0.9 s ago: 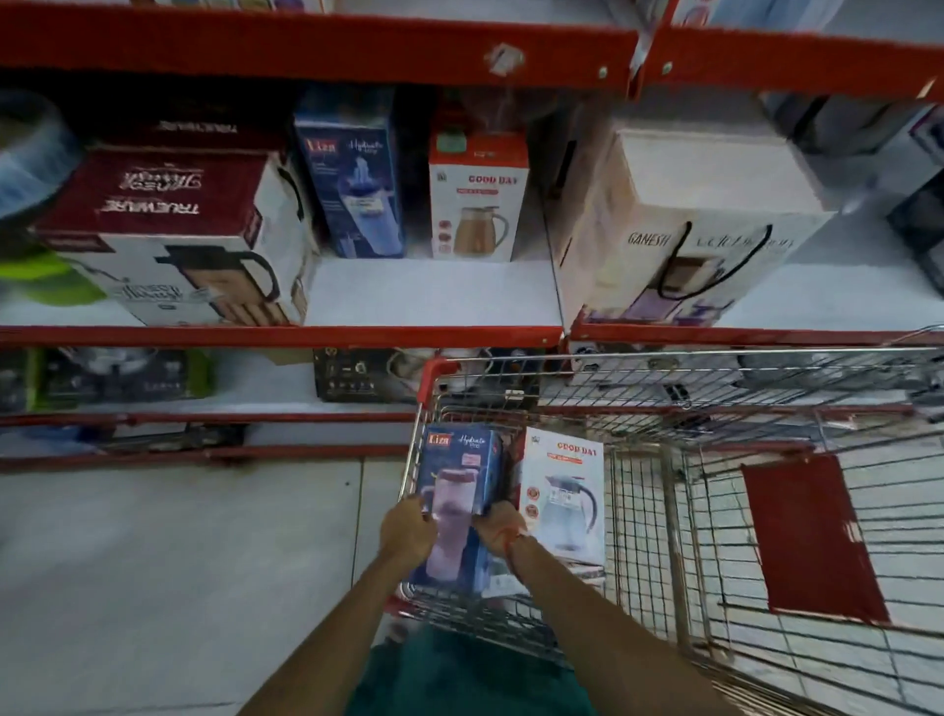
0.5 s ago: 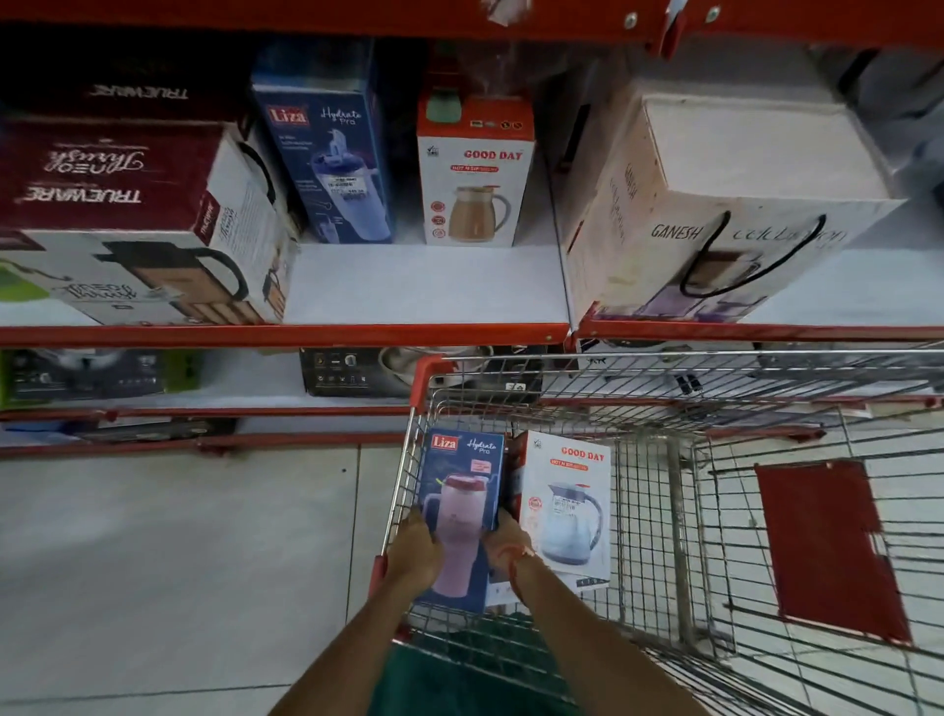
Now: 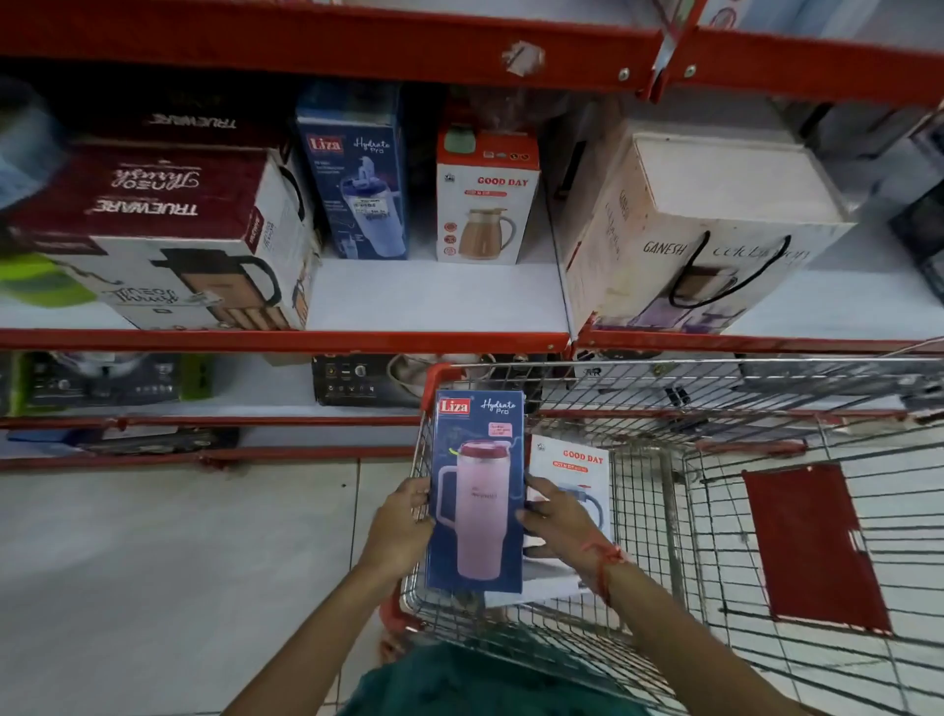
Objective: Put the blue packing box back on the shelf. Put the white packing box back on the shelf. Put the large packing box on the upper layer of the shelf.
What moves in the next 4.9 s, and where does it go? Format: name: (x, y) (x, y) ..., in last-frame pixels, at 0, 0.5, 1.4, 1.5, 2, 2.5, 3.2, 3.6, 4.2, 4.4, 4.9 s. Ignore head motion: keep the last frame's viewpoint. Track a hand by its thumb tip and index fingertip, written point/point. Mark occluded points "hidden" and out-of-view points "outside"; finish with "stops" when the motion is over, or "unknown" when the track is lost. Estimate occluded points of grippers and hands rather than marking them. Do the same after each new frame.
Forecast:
blue Liza box with pink tumbler picture: (476, 490) (400, 260) (350, 230) stops
white and orange Good Day box with blue jug picture: (572, 487) (572, 487) (572, 487) (572, 487) (558, 481) (538, 389) (515, 196) (503, 174) stops
large Rishabh casserole box: (538, 588) (538, 588) (538, 588) (538, 588) (538, 588) (538, 588) (538, 588) (538, 588) (550, 490) (558, 486) (564, 381)
left hand: (440, 511)/(441, 484) (375, 330)/(348, 305) (368, 342)/(357, 319) (414, 369)/(412, 354) (527, 503)/(529, 480) (475, 442)/(474, 411) (448, 294)/(434, 280) (477, 422)/(477, 403) (503, 523)/(493, 505) (493, 513)/(483, 488) (415, 392)/(414, 338)
right hand: (518, 515)/(512, 476) (431, 322)/(457, 284) (474, 325)/(470, 319) (516, 370)/(513, 365) (584, 503)/(583, 504) (558, 443)/(576, 409) (532, 296)/(547, 284) (553, 442)/(562, 422) (573, 503)/(594, 490) (601, 503)/(612, 474) (640, 367)/(653, 297)

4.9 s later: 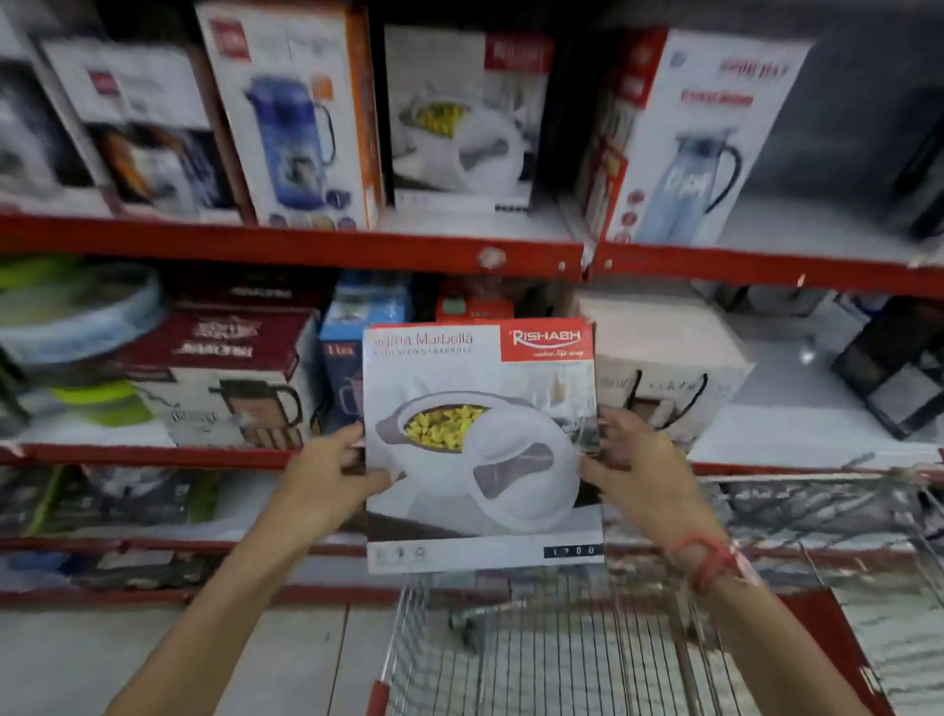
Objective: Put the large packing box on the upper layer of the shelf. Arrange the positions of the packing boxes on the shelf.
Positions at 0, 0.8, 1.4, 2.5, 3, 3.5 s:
white and orange Good Day box with blue jug picture: (475, 310) (475, 310) (475, 310) (475, 310) (465, 367) (470, 386)
large Rishabh casserole box: (482, 446) (489, 29) (471, 122) (473, 136) stops
left hand: (397, 479)/(400, 437) (398, 101)/(378, 97) (398, 137)/(380, 120) (324, 363)/(298, 318) (445, 396)/(448, 366) (420, 311)/(417, 279)
right hand: (573, 463)/(580, 410) (541, 117)/(597, 86) (528, 149)/(566, 134) (371, 372)/(409, 321) (466, 392)/(505, 346) (498, 317)/(510, 289)

